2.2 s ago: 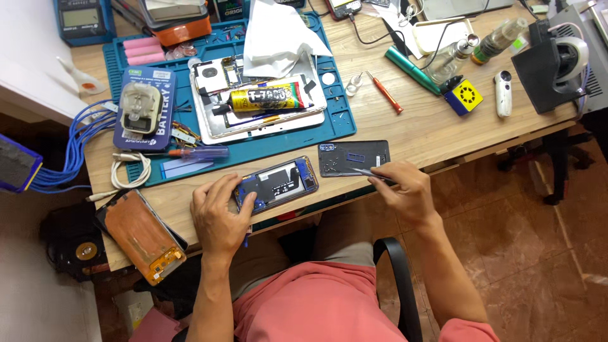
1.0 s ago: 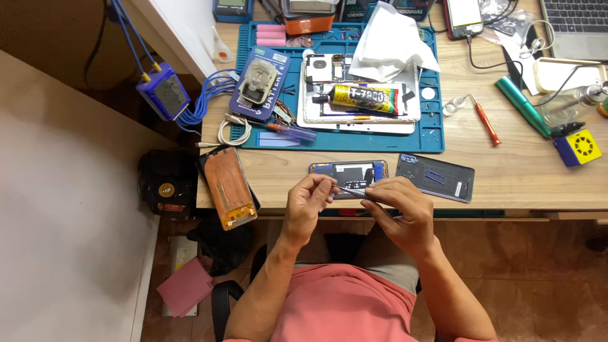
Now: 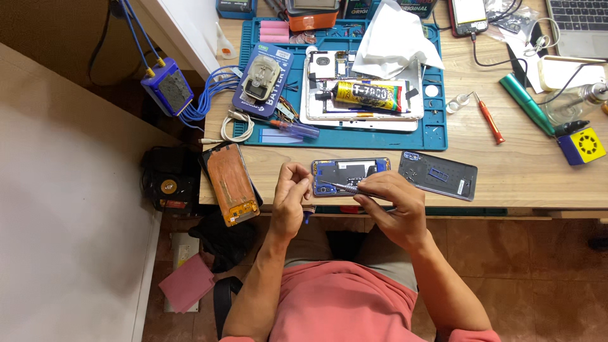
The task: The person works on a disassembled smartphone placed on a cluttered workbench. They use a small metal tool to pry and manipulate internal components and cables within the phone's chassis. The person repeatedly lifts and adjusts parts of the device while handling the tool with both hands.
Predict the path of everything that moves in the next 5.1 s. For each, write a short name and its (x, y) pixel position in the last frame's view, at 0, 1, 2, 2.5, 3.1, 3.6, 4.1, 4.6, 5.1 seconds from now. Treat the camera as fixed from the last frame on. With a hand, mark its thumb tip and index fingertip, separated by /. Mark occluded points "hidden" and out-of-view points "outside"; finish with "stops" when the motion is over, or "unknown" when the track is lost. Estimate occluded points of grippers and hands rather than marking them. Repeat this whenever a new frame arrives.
small metal precision screwdriver: (359, 191) (352, 193) (347, 167) (333, 163) (324, 164) hidden hidden hidden hidden
left hand: (307, 179)/(309, 173) (318, 191)/(311, 166) (360, 224)/(336, 177) stops
right hand: (357, 195)/(358, 188) (356, 198)/(353, 191) (345, 170)/(343, 166) (330, 166)/(330, 163) (321, 164)/(325, 162) (319, 162)/(321, 158) (309, 156)/(308, 153) (308, 159)/(322, 154) (313, 157)/(316, 153)

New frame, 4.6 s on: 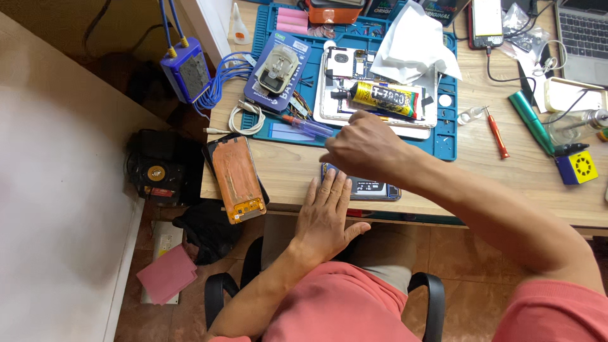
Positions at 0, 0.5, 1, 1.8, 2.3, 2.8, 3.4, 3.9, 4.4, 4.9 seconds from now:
small metal precision screwdriver: hidden hidden (471, 170) (449, 192) (380, 187) (374, 184) (359, 172) (347, 172) (345, 178) (343, 173)
left hand: (371, 228)/(349, 181) (370, 227)/(350, 182) (375, 225)/(355, 181) (361, 198)/(363, 184) (334, 179)/(339, 179) (331, 177)/(332, 178) (344, 207)/(336, 188) (337, 207)/(324, 188) stops
right hand: (327, 159)/(341, 155) (331, 158)/(334, 153) (461, 172)/(464, 163) (444, 193)/(450, 188) (382, 194)/(383, 184) (375, 191)/(376, 184) (358, 173)/(360, 174) (348, 174)/(352, 172) (346, 181)/(349, 180) (345, 176)/(348, 174)

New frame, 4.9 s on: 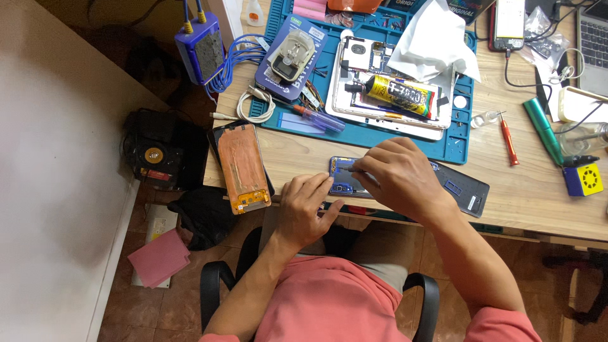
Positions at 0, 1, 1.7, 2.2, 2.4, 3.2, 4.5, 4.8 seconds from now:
small metal precision screwdriver: (355, 169) (343, 168) (341, 163) (384, 176) (401, 181) (466, 201) (396, 196) (387, 194)
left hand: (345, 202)/(333, 179) (344, 202)/(334, 179) (344, 200)/(334, 179) (345, 199)/(334, 179) (345, 199)/(335, 180) (351, 198)/(342, 181) (346, 186)/(348, 185) (338, 184)/(340, 180)
right hand: (357, 173)/(360, 171) (345, 170)/(359, 169) (344, 167)/(347, 161) (342, 162)/(359, 159) (342, 162)/(354, 161) (460, 201)/(463, 195) (401, 199)/(402, 193) (391, 199)/(392, 191)

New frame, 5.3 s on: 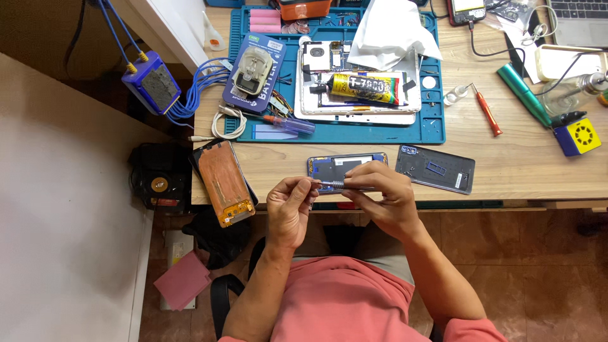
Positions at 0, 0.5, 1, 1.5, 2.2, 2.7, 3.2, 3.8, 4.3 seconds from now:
small metal precision screwdriver: (344, 185) (346, 183) (328, 190) (322, 191) hidden hidden hidden hidden (339, 174)
left hand: (308, 182)/(310, 180) (288, 195)/(293, 186) (307, 197)/(305, 191) (306, 196)/(304, 191) (305, 194)/(304, 192) (305, 194)/(304, 193) (306, 194)/(305, 192) (309, 194)/(308, 188) (311, 197)/(312, 187)
right hand: (345, 191)/(345, 184) (339, 185)/(341, 180) (324, 193)/(331, 191) (320, 193)/(326, 190) (319, 191)/(325, 189) (316, 192)/(320, 188) (314, 189)/(324, 188) (309, 187)/(320, 189) (336, 177)/(338, 175)

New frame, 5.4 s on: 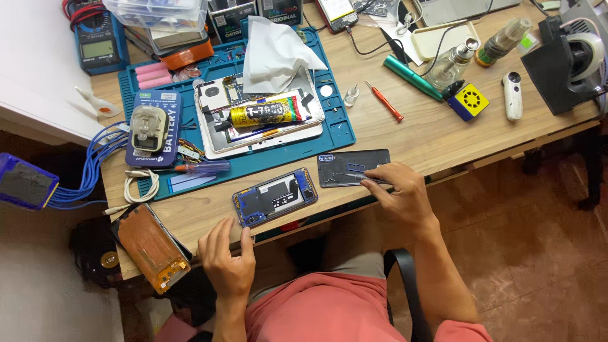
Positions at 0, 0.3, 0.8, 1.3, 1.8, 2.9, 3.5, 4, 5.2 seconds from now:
small metal precision screwdriver: (370, 178) (347, 199) (336, 209) (334, 205) (329, 199) (310, 190) (300, 187) stops
left hand: (244, 228)/(233, 220) (290, 219)/(289, 205) (297, 212)/(300, 204) (296, 204)/(298, 203) (262, 208)/(290, 190) (321, 228)/(311, 213) stops
right hand: (363, 181)/(367, 175) (348, 199)/(347, 195) (339, 206)/(337, 205) (336, 206)/(335, 201) (330, 204)/(332, 197) (308, 188)/(316, 191) (304, 183)/(300, 179) (301, 182)/(310, 176) (312, 184)/(311, 179)

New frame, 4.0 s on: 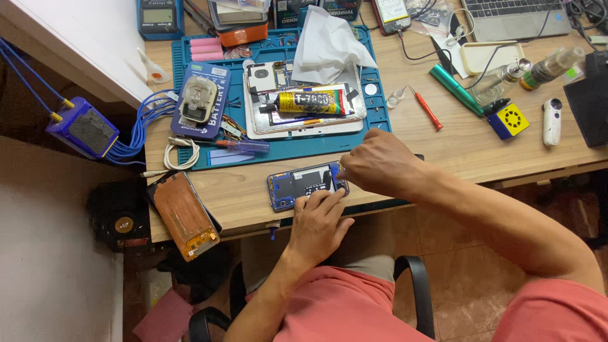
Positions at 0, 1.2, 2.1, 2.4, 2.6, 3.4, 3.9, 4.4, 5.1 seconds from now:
small metal precision screwdriver: (343, 177) (346, 177) (401, 174) (404, 175) (407, 176) (407, 178) (413, 179) (386, 186) (373, 185)
left hand: (353, 219)/(345, 208) (353, 219)/(345, 207) (356, 218)/(347, 206) (379, 208)/(362, 184) (387, 202)/(371, 169) (388, 201)/(367, 173) (370, 179)/(366, 159) (342, 177)/(345, 174) (333, 176)/(334, 174)
right hand: (344, 172)/(352, 168) (353, 177)/(354, 171) (399, 177)/(398, 170) (399, 176)/(400, 171) (400, 177)/(400, 172) (400, 178)/(401, 172) (413, 184)/(414, 176) (388, 190)/(388, 182) (371, 188)/(373, 183)

